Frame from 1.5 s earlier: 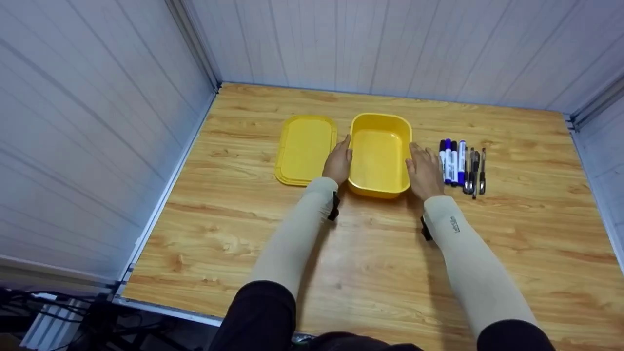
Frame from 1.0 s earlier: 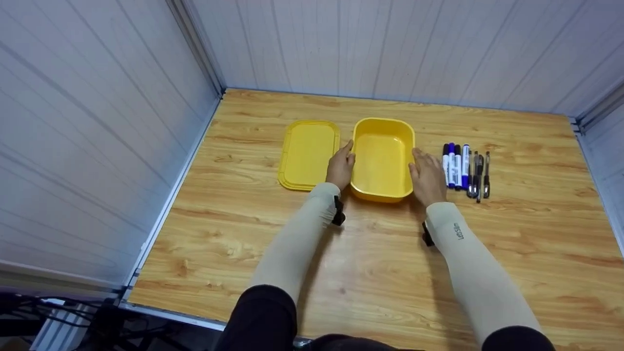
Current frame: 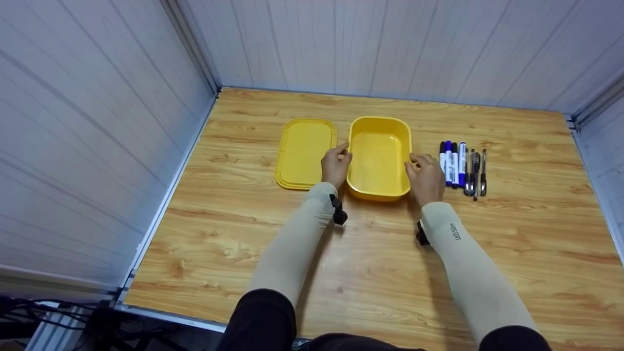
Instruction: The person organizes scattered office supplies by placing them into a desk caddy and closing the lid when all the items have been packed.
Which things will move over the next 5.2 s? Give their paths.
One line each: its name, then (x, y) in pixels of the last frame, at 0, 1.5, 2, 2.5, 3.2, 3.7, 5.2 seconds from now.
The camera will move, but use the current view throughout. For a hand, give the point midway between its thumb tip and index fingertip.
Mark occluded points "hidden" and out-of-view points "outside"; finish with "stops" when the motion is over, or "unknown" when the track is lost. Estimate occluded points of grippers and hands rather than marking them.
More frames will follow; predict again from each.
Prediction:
right hand: (404, 157) (431, 154) (439, 160) (436, 165) (435, 168) (437, 169) (435, 174)

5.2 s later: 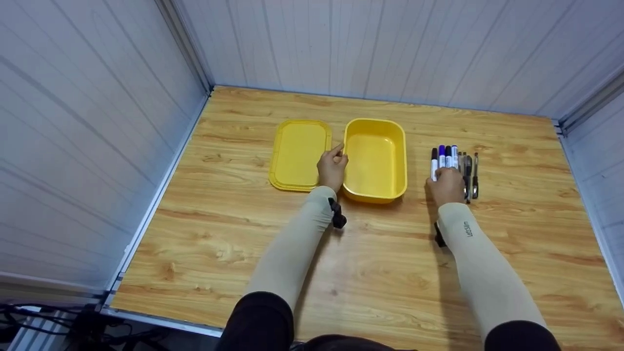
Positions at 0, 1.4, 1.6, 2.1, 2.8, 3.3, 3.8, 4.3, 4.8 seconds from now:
right hand: (428, 177) (431, 163) (432, 162) (432, 167) stops

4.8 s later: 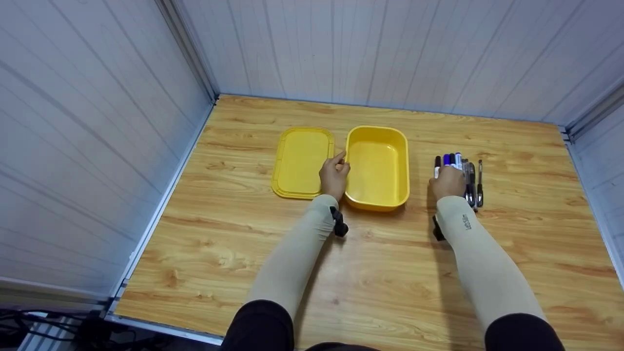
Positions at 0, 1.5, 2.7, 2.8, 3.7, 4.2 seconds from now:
white marker with black cap: (437, 175) (434, 170) (437, 164) (437, 164) (435, 162) (429, 161)
right hand: (432, 178) (433, 163) (436, 158) (436, 157) (434, 155) (428, 153)

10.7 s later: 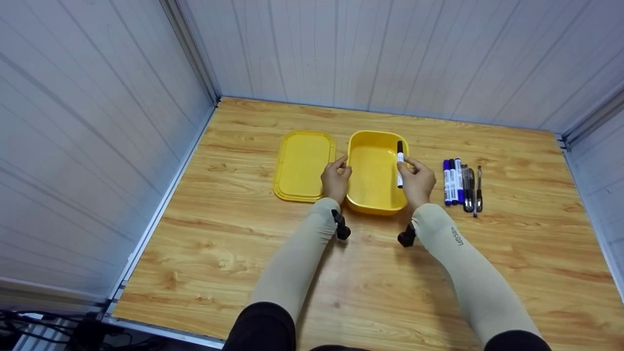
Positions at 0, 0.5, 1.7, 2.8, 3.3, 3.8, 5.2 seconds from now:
white marker with black cap: (400, 165) (399, 164) (392, 164) (386, 163) (384, 162) (381, 162) (372, 165)
right hand: (397, 157) (396, 157) (390, 156) (383, 155) (381, 155) (378, 155) (368, 158)

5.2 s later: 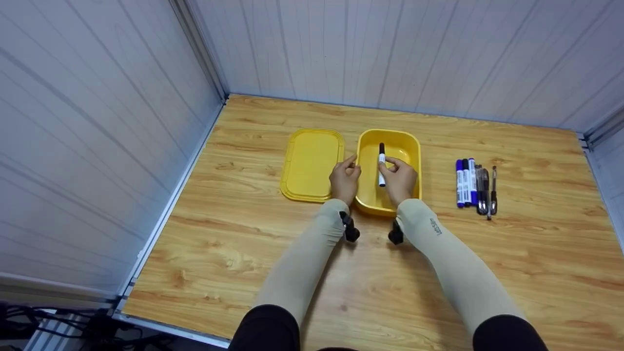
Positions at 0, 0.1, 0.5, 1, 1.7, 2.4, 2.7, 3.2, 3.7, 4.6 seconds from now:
white marker with black cap: (382, 165) (382, 165) (379, 166) (376, 167) (374, 168) (372, 170) (372, 171) (371, 172) stops
right hand: (378, 158) (378, 158) (375, 158) (372, 160) (370, 161) (368, 163) (367, 165) (366, 166) stops

